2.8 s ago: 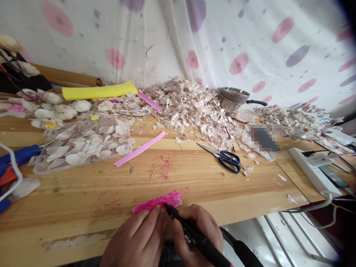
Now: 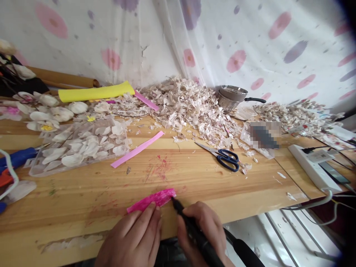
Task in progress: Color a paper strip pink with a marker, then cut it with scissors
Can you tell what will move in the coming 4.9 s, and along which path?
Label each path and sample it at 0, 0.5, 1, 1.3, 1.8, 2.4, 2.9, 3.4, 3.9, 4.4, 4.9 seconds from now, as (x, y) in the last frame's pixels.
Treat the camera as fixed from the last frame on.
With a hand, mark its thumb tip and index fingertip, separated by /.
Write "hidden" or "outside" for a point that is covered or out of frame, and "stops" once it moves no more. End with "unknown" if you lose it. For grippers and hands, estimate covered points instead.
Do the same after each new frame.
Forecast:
black marker with pink end: (200, 237) (216, 229) (210, 214) (212, 206) (211, 210) (212, 213) (214, 215) (213, 214) (215, 211) (209, 227) (210, 221)
bright magenta paper strip: (152, 202) (147, 208) (159, 204) (166, 207) (158, 205) (157, 205) (157, 204) (157, 206) (152, 211) (148, 208) (148, 208)
left hand: (156, 223)/(160, 212) (150, 228)/(156, 220) (164, 211)/(167, 202) (164, 208)/(166, 205) (162, 210)/(165, 204) (165, 210)/(166, 205) (165, 209)/(166, 205) (165, 210)/(167, 206) (147, 216)/(162, 206) (154, 220)/(159, 214) (156, 223)/(161, 215)
right hand: (183, 220)/(182, 220) (197, 212)/(199, 213) (187, 213)/(189, 210) (189, 200)/(189, 202) (186, 202)/(187, 206) (187, 205)/(189, 206) (188, 206)/(190, 207) (188, 206)/(190, 207) (193, 202)/(194, 204) (182, 212)/(184, 213) (186, 206)/(187, 210)

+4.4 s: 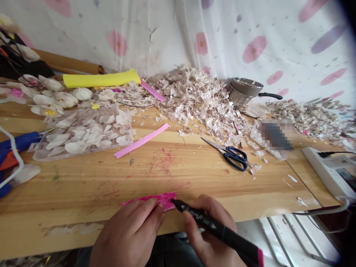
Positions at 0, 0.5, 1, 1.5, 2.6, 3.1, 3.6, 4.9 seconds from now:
black marker with pink end: (215, 228) (216, 222) (202, 236) (205, 233) (221, 230) (206, 229) (218, 225) (186, 222)
bright magenta paper strip: (151, 202) (151, 201) (150, 200) (150, 201) (151, 202) (151, 198) (161, 210) (157, 191)
left hand: (157, 215)/(162, 208) (159, 218)/(163, 210) (163, 222)/(163, 210) (163, 225)/(164, 211) (145, 231)/(159, 221) (132, 227)/(155, 212) (134, 234)/(157, 218) (161, 222)/(164, 208)
right hand: (186, 209)/(189, 211) (190, 204)/(192, 208) (182, 217)/(185, 218) (183, 213)/(185, 212) (197, 212)/(198, 207) (182, 212)/(182, 207) (191, 212)/(191, 201) (168, 201)/(165, 193)

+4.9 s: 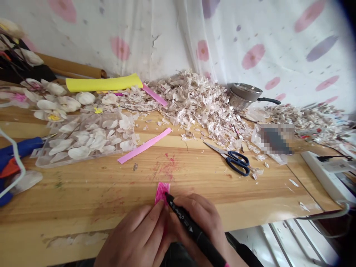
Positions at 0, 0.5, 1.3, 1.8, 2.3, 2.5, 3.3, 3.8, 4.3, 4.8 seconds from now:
black marker with pink end: (194, 231) (196, 216) (198, 211) (194, 206) (192, 206) (193, 210) (204, 210) (204, 210) (201, 206) (203, 214)
left hand: (167, 230)/(168, 215) (166, 232)/(168, 214) (170, 228)/(168, 208) (169, 226)/(170, 208) (167, 227)/(169, 210) (169, 227)/(170, 208) (167, 216)/(170, 202) (170, 218)/(169, 204) stops
right hand: (174, 208)/(170, 200) (175, 202)/(172, 193) (175, 204)/(174, 199) (173, 202)/(172, 197) (172, 200)/(170, 195) (175, 201)/(172, 197) (184, 200)/(182, 201) (179, 200)/(179, 199) stops

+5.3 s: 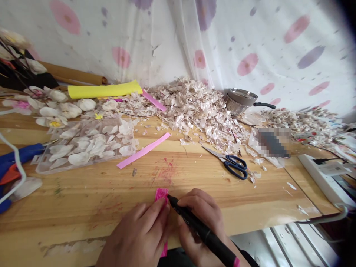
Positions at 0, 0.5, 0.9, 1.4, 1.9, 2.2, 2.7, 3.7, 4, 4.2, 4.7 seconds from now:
black marker with pink end: (201, 228) (198, 221) (202, 223) (199, 218) (200, 218) (199, 221) (198, 219) (194, 215) stops
right hand: (183, 218)/(178, 210) (181, 212)/(175, 208) (183, 214)/(176, 208) (182, 212)/(176, 207) (181, 212)/(177, 206) (180, 211)/(176, 206) (180, 209)/(175, 205) (175, 212)/(172, 203) stops

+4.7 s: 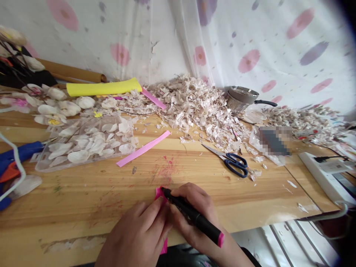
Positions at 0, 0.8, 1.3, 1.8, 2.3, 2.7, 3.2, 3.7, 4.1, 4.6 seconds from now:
black marker with pink end: (192, 213) (203, 217) (205, 215) (203, 217) (207, 214) (203, 221) (206, 224) (205, 220) (203, 223) (202, 225)
bright magenta paper strip: (162, 204) (163, 210) (163, 211) (163, 211) (162, 216) (161, 209) stops
left hand: (167, 220)/(171, 210) (164, 220)/(166, 207) (165, 220)/(166, 207) (165, 219)/(167, 206) (161, 223)/(163, 208) (159, 221)/(163, 212) (161, 221)/(163, 213) (160, 219)/(163, 212) stops
right hand: (172, 209)/(170, 200) (183, 212)/(181, 208) (185, 208)/(181, 207) (183, 209)/(182, 207) (187, 204)/(184, 202) (184, 218)/(180, 213) (183, 221)/(182, 213) (184, 216)/(183, 210) (182, 217)/(180, 213) (182, 218)/(179, 214)

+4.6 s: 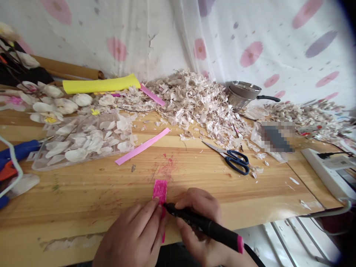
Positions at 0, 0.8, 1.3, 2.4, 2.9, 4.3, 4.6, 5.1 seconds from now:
black marker with pink end: (202, 223) (204, 212) (202, 213) (197, 215) (196, 216) (194, 222) (192, 219) (191, 217)
left hand: (159, 216)/(163, 209) (159, 217)/(162, 210) (159, 217)/(162, 209) (160, 218)/(162, 210) (159, 219)/(163, 210) (158, 227)/(165, 220) stops
right hand: (181, 216)/(179, 212) (184, 206)/(182, 204) (183, 207)/(181, 205) (177, 210)/(175, 205) (174, 213)/(171, 204) (173, 217)/(170, 204) (173, 213)/(168, 202) (172, 211)/(168, 202)

